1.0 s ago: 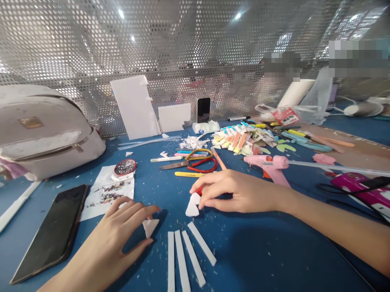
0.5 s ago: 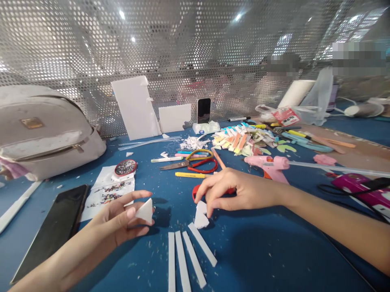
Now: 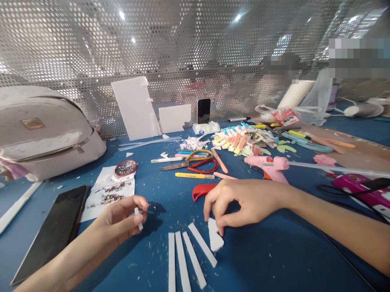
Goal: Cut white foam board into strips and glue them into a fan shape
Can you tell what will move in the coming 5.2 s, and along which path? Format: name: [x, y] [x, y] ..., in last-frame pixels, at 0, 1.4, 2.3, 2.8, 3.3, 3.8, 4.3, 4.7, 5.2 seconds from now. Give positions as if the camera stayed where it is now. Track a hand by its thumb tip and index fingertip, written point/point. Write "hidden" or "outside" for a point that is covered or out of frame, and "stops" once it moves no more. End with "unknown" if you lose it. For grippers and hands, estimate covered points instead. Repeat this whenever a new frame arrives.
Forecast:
white foam triangle: [138, 218] [190, 220] [191, 202] [176, 204] [172, 193] [174, 187] stops
pink hot glue gun: [272, 166] [272, 166] [272, 166] [272, 166] [273, 170] [267, 156] [219, 191] stops
left hand: [146, 213]/[147, 209] [179, 128]/[183, 127] [196, 206]/[191, 212] [174, 203]/[177, 212] [171, 196]/[170, 197] [178, 190]/[167, 196] stops
right hand: [218, 224]/[222, 241] [195, 216]/[196, 213] [190, 204]/[195, 198] [307, 221]/[312, 235] [277, 183]/[278, 183] [278, 173]/[281, 193] [233, 202]/[220, 198] [229, 203]/[221, 200] [229, 203]/[222, 199]

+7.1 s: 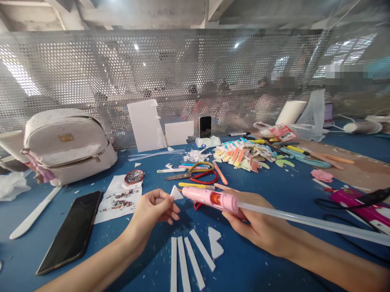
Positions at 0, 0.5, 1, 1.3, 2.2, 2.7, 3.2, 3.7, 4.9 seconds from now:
white foam triangle: [176, 193] [170, 186] [174, 194] stops
pink hot glue gun: [217, 200] [231, 176] [224, 194] stops
left hand: [179, 194]/[169, 202] [164, 189]/[165, 190] [162, 208]/[168, 201] [161, 210]/[169, 200] [160, 213]/[172, 201] [162, 214]/[173, 203] [157, 208]/[168, 198] [159, 213]/[170, 201] [159, 213]/[169, 200]
right hand: [225, 207]/[218, 205] [238, 185]/[245, 204] [232, 203]/[235, 218] [231, 202]/[238, 218] [229, 204]/[235, 219] [227, 203]/[230, 215] stops

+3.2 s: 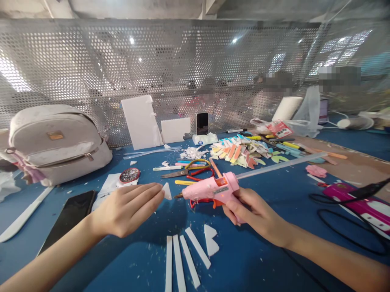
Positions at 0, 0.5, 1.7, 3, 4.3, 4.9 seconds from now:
pink hot glue gun: [218, 191] [216, 191] [217, 191] [218, 191] [220, 190] [227, 181]
left hand: [150, 208]/[163, 197] [152, 212]/[164, 200] [152, 212]/[164, 199] [149, 213]/[164, 200] [149, 212]/[164, 199] [154, 187]/[161, 185]
right hand: [226, 199]/[228, 213] [224, 201]/[228, 214] [225, 200]/[227, 212] [225, 200]/[230, 214] [229, 200]/[230, 213] [234, 191]/[232, 205]

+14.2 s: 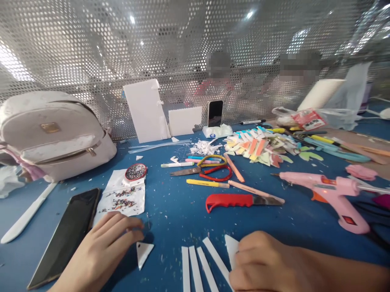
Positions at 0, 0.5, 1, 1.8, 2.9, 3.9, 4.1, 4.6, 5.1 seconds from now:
white foam triangle: [143, 253] [143, 253] [143, 253] [141, 258] [168, 271] [162, 270] stops
white foam strip: [186, 270] [186, 270] [186, 270] [186, 270] [186, 270] [183, 273] [181, 272] [176, 243] [197, 250]
white foam strip: [196, 270] [196, 270] [196, 270] [196, 270] [196, 270] [196, 270] [196, 270] [190, 256] [185, 286]
white foam strip: [208, 270] [208, 270] [208, 270] [208, 270] [208, 270] [208, 270] [208, 270] [199, 249] [217, 280]
white foam strip: [218, 261] [218, 261] [218, 261] [218, 261] [218, 261] hidden hidden [211, 251] [235, 291]
left hand: [132, 237]/[141, 241] [188, 185]/[192, 182] [203, 173]/[203, 164] [140, 271]/[153, 241] [168, 274]/[181, 254] outside/[194, 246] outside/[187, 265] [167, 233]/[173, 244] [184, 269]/[184, 236]

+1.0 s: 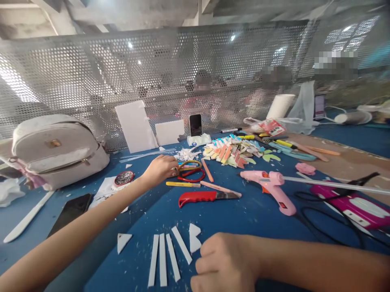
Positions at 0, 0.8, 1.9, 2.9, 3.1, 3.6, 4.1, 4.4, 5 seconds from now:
white foam triangle: [123, 242] [122, 244] [141, 250] [137, 251] stops
white foam strip: [154, 260] [154, 260] [154, 260] [155, 256] [153, 253] [150, 230] [159, 228] [161, 233] [162, 238]
white foam strip: [163, 260] [163, 260] [163, 260] [163, 260] [163, 260] [159, 239] [150, 255] [151, 252] [145, 251]
white foam strip: [172, 257] [172, 257] [172, 257] [172, 257] [172, 257] [167, 232] [173, 248] stops
white foam strip: [182, 245] [182, 245] [182, 245] hidden hidden [172, 231] [177, 248] stops
left hand: [179, 174]/[180, 167] [120, 254]/[132, 229] [139, 250]/[150, 234] [155, 288]/[159, 226] [150, 271]/[152, 240] [138, 216]/[144, 226] [151, 244]/[153, 220] [154, 273]/[151, 226] [143, 265]/[146, 221]
right hand: outside [194, 277]/[171, 222] [183, 272]/[166, 228] outside/[156, 239] [162, 280]/[157, 247] [152, 282]/[166, 285] [155, 213]/[149, 218] [162, 213]/[155, 221] [157, 243]/[150, 222]

